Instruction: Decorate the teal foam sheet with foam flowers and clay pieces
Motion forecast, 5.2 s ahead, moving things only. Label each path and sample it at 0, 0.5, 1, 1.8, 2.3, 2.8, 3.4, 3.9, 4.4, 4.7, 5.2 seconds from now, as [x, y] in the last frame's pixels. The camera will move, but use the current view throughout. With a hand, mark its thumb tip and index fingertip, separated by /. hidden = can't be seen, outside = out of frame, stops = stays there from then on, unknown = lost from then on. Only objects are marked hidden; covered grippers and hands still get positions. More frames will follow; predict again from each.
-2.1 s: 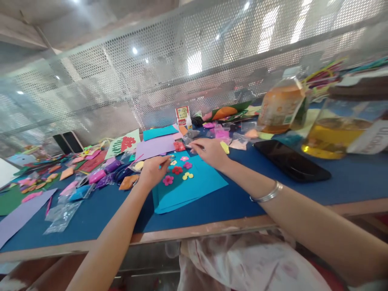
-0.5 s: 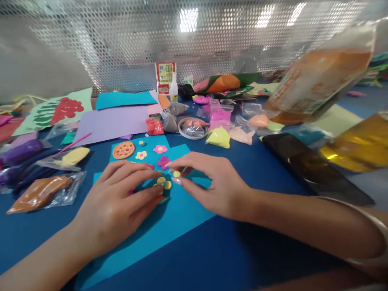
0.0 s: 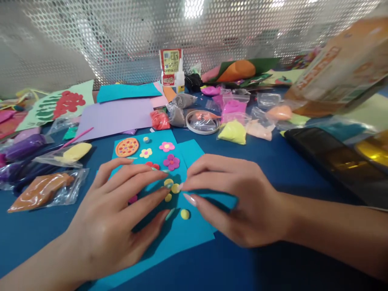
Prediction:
yellow clay petal: [186, 214] [180, 213] [180, 197] [176, 197] hidden hidden hidden hidden hidden hidden hidden
bag of pale yellow clay: [75, 152] [75, 152] [75, 152] [75, 152] [75, 152] [75, 152] [75, 152] [99, 146] [131, 138] [159, 131] [168, 148]
left hand: [162, 208]/[174, 195] [156, 210]/[177, 204] [154, 214]/[176, 204] [145, 200]/[168, 187] [149, 202]/[170, 193] [143, 200]/[164, 188] [125, 169]/[138, 145] [91, 144]/[98, 133] unknown
right hand: [193, 195]/[185, 204] [189, 214]/[189, 218] [190, 201]/[190, 208] [185, 202]/[181, 201] [182, 214]/[176, 200] [180, 214]/[179, 204] [189, 204]/[173, 191] [196, 147]/[186, 122] [178, 122]/[171, 99] [156, 156]/[152, 127] [160, 158]/[169, 147]

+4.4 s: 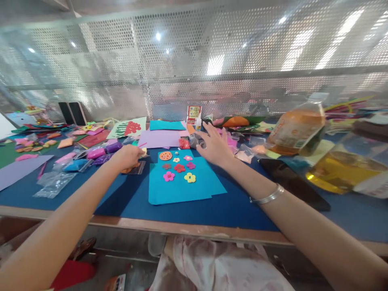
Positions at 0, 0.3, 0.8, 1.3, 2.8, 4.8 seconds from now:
bag of pale yellow clay: [175, 148] [188, 147] [192, 155] hidden [147, 150] [147, 150]
bag of pink clay: [231, 141] [231, 141] [231, 141] [228, 140] [194, 148] [220, 141]
right hand: [198, 144]/[195, 133] [186, 157]/[185, 145] [187, 159]/[191, 156] [229, 141]/[239, 142] [199, 150]/[193, 143] [268, 143]/[270, 135]

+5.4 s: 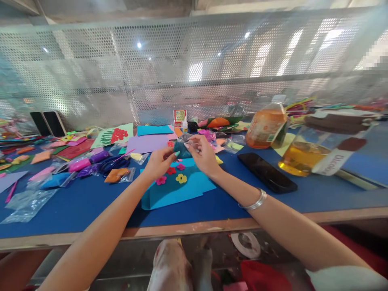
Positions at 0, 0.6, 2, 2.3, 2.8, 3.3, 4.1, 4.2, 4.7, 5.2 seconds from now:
bag of dark teal clay: [182, 150] [174, 144] [181, 144] [182, 146] [183, 144] [181, 151] [179, 151] [179, 152] [177, 150] [179, 148]
right hand: [186, 145]/[189, 141] [182, 151]/[187, 158] [187, 157]/[186, 164] [187, 156]/[187, 164] [186, 159]/[190, 167] [184, 157]/[186, 169] [183, 159]/[183, 165] [184, 159]/[183, 165] [184, 163]/[185, 168] [180, 163]/[182, 150]

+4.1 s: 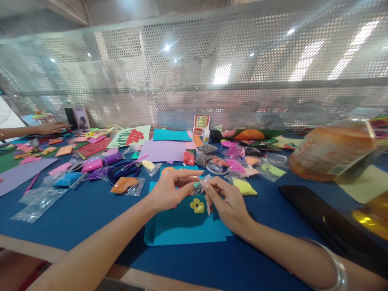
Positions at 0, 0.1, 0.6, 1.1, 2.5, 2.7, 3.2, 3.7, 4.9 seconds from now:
bag of dark teal clay: [202, 184] [203, 185] [200, 184] [204, 181] [207, 190] [208, 201] [209, 200] [206, 194] hidden
left hand: [200, 186]/[204, 174] [199, 191]/[203, 170] [194, 179]/[196, 176] [192, 179]/[197, 175] [197, 184]/[203, 192] [200, 196]/[206, 197] [205, 203]/[207, 200] [198, 188]/[201, 188] [179, 166]/[186, 155]
right hand: [203, 185]/[202, 192] [204, 185]/[202, 192] [204, 191]/[205, 200] [197, 187]/[203, 171] [198, 197]/[202, 181] [194, 212]/[200, 186] [196, 203]/[199, 178] [197, 196]/[199, 194] unknown

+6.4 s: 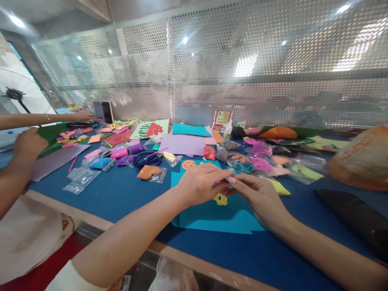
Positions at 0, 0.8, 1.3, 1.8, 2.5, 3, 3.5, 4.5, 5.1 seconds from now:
small teal clay piece: [230, 176] [220, 165] [228, 174] [227, 172] [228, 175] [228, 175] [230, 176] [230, 176] [228, 173]
left hand: [232, 185]/[232, 174] [220, 169]/[223, 167] [224, 175]/[228, 171] [228, 181]/[228, 171] [228, 179]/[224, 176] [227, 179]/[225, 177] [229, 181]/[229, 179] [230, 181]/[228, 180] [223, 175]/[230, 170]
right hand: [228, 180]/[225, 184] [239, 165]/[237, 175] [231, 175]/[228, 186] [229, 174]/[226, 182] [230, 174]/[230, 186] [230, 175]/[227, 180] [230, 179]/[227, 188] [231, 178]/[228, 188] [228, 176]/[229, 184]

